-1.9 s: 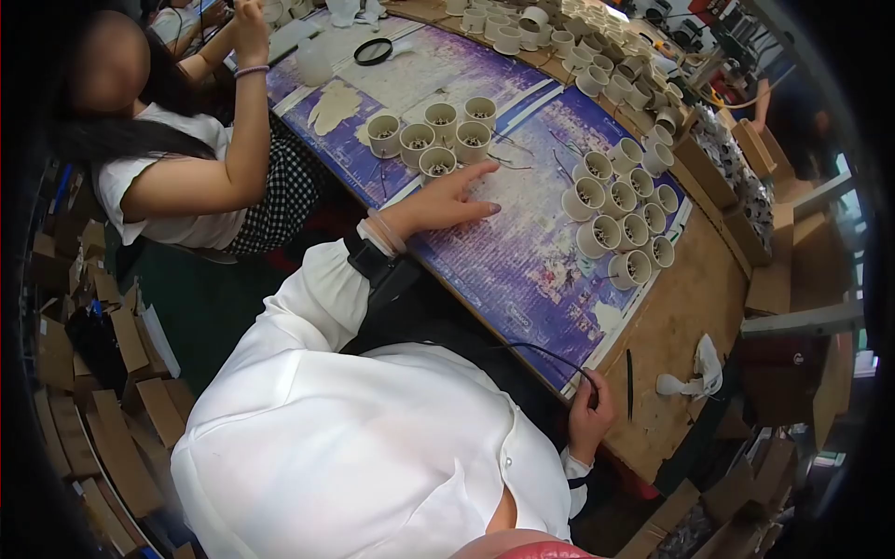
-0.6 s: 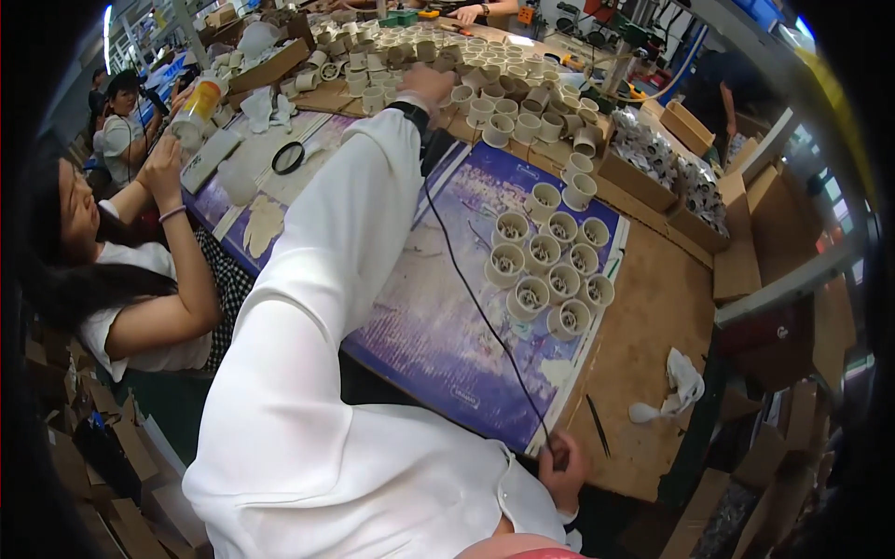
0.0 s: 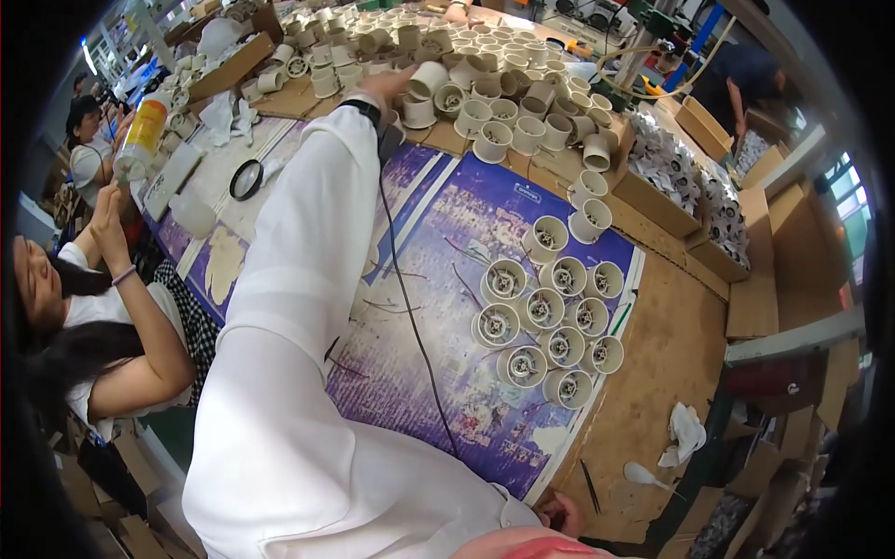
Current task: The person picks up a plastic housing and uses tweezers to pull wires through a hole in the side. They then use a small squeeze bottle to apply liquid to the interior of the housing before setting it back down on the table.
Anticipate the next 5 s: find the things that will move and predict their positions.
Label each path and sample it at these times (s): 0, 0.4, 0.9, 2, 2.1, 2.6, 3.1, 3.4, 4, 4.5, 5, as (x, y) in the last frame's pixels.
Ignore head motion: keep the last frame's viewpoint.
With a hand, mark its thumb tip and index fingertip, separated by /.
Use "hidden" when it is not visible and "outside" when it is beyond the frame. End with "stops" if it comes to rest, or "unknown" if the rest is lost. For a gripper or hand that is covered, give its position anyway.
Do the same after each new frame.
cream cylindrical plastic housing: (428, 80) (493, 117) (548, 180) stops
left hand: (415, 77)/(404, 73) (470, 86)/(466, 100) (517, 129)/(507, 119) (525, 288)/(481, 235) (502, 339)/(498, 297) (439, 432)/(435, 422) (443, 436)/(439, 424) (416, 440)/(420, 428) unknown
right hand: (543, 511)/(560, 496) (540, 507)/(556, 492) (545, 496)/(559, 482) (555, 484)/(566, 470) (557, 484)/(567, 470) (551, 482)/(562, 470) (555, 481)/(562, 472) (542, 480)/(550, 473) (555, 482)/(560, 470) (553, 484)/(557, 471) (563, 477)/(566, 468)

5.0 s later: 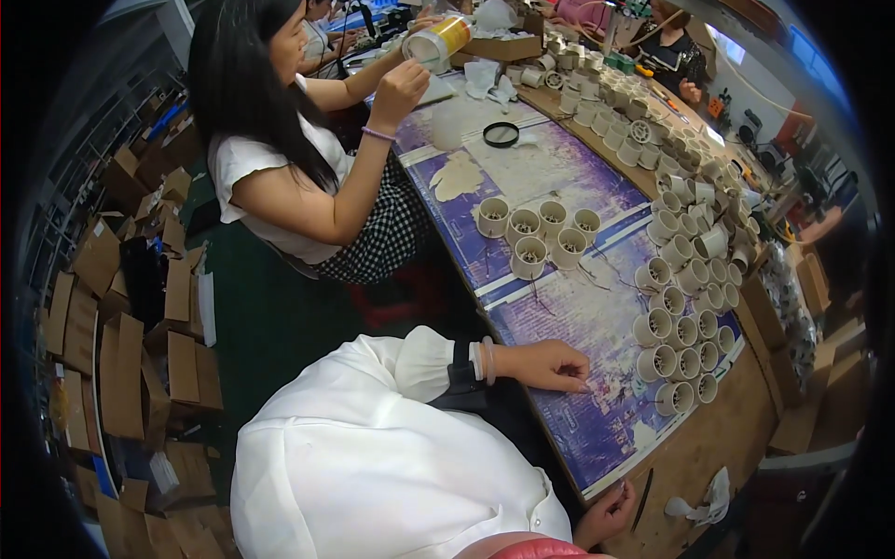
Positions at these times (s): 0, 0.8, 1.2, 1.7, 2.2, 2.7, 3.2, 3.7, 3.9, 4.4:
cream plastic housing with red and black wires: (653, 275) (653, 275) (653, 275) (653, 275) (653, 275) (653, 275) (653, 275) (653, 275) (648, 269) (628, 268)
left hand: (579, 392)/(574, 386) (572, 406)/(553, 380) (572, 407)/(553, 380) (573, 407)/(556, 381) (573, 406)/(556, 380) (574, 406)/(558, 381) (568, 389)/(553, 365) (642, 309)/(642, 293) (661, 269)/(657, 246) (639, 281)/(634, 251)

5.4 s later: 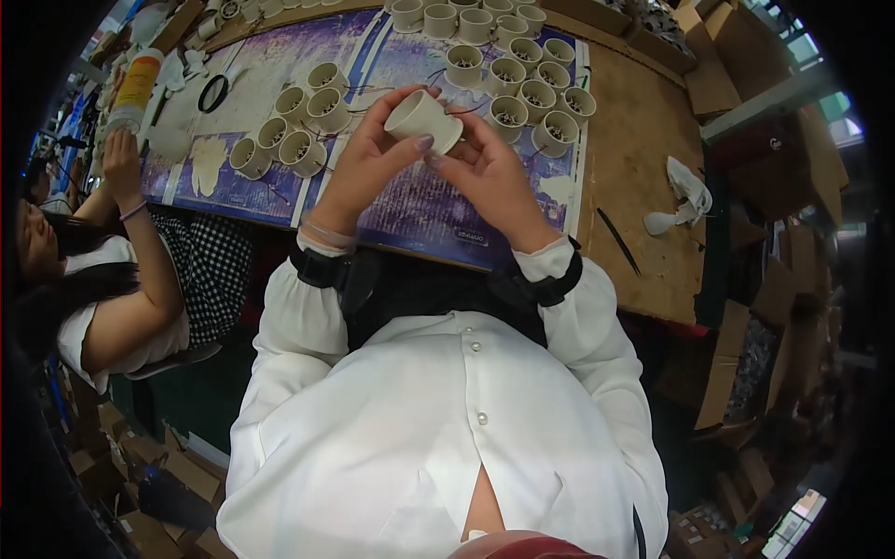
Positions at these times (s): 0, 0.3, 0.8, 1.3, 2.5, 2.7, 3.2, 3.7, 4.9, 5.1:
cream plastic housing with red and black wires: (422, 123) (379, 126) (409, 128) (413, 131) (438, 136) (431, 131) (429, 137) (450, 144) (453, 143) (462, 141)
left hand: (423, 138)/(420, 86) (390, 134)/(378, 92) (397, 129)/(412, 97) (388, 112)/(433, 121) (406, 116)/(456, 121) (441, 136)/(449, 113) (419, 133)/(446, 113) (447, 144)/(455, 116) (464, 163)/(450, 116) (439, 150)/(469, 129)
right hand: (435, 162)/(442, 111) (424, 177)/(435, 124) (455, 135)/(449, 106) (450, 109)/(447, 98) (467, 81)/(458, 85) (463, 81)/(456, 85) (466, 79)/(456, 84) (478, 91)/(468, 89) (495, 107)/(485, 105) (504, 101)/(493, 99)

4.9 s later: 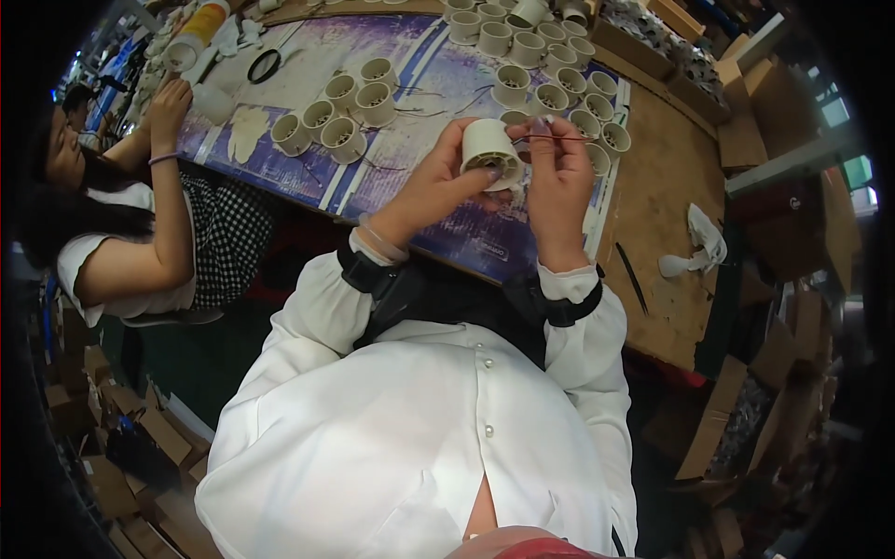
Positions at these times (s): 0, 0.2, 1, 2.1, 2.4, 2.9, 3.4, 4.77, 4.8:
cream plastic housing with red and black wires: (491, 154) (500, 153) (489, 167) (499, 171) (491, 169) (484, 171) (490, 182) (482, 186) (484, 188)
left hand: (498, 174)/(492, 128) (478, 157)/(507, 143) (486, 179)/(490, 129) (497, 168)/(498, 141) (482, 166)/(502, 154) (469, 164)/(499, 159) (481, 181)/(499, 155) (476, 171)/(492, 170) (479, 173)/(493, 172)
right hand: (536, 126)/(526, 122) (545, 121)/(535, 118) (562, 142)/(545, 136) (554, 154)/(543, 148) (547, 160)/(536, 152) (520, 188)/(532, 161) (532, 182)/(536, 177) (534, 205)/(528, 199) (535, 207)/(528, 201)

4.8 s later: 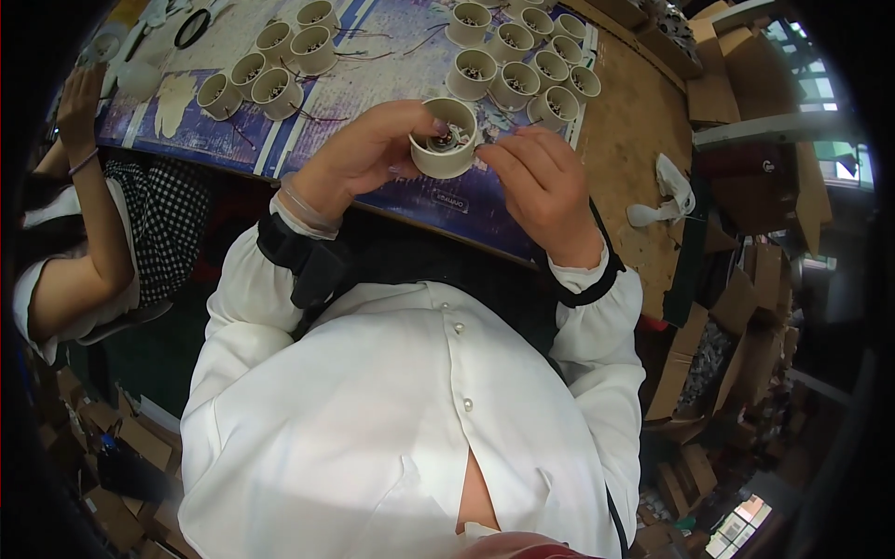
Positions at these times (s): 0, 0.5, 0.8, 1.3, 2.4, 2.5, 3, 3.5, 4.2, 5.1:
cream plastic housing with red and black wires: (443, 137) (465, 146) (453, 132) (460, 107) (451, 118) (457, 115) (445, 118) (443, 136) (446, 144) (446, 147)
black tweezers: (598, 219) (598, 219) (598, 219) (598, 219) (598, 219) (598, 219) (598, 219) (591, 213) (533, 163) (493, 140)
left hand: (438, 121)/(453, 119) (472, 125)/(476, 118) (459, 104)/(472, 106) (441, 88)/(469, 97) (433, 109)/(451, 95) (441, 112)/(456, 93) (467, 146)/(449, 92) (451, 162)/(441, 111) (443, 169)/(445, 118) (440, 173)/(447, 119)
right hand: (503, 158)/(496, 152) (506, 173)/(502, 161) (500, 166)/(492, 156) (490, 146)/(489, 134) (485, 158)/(483, 150) (488, 157)/(486, 149) (487, 183)/(486, 174) (600, 232)/(602, 211) (517, 167)/(523, 156) (468, 148)/(476, 139)

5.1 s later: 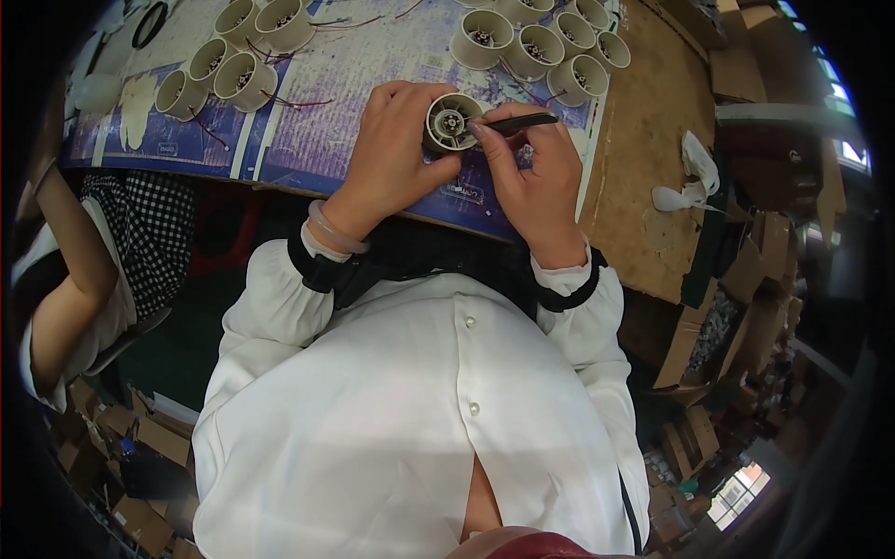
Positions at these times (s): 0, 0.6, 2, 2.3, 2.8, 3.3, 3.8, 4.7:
cream plastic housing with red and black wires: (453, 124) (454, 124) (451, 125) (451, 125) (448, 127) (452, 124) (451, 131) (439, 107)
black tweezers: (515, 123) (523, 125) (530, 126) (526, 123) (511, 127) (532, 126) (507, 138) (629, 192)
right hand: (482, 130)/(491, 118) (480, 132)/(487, 119) (486, 131)/(495, 124) (484, 130)/(492, 119) (475, 134)/(484, 122) (485, 133)/(493, 124) (479, 146)/(485, 138) (587, 176)/(598, 165)

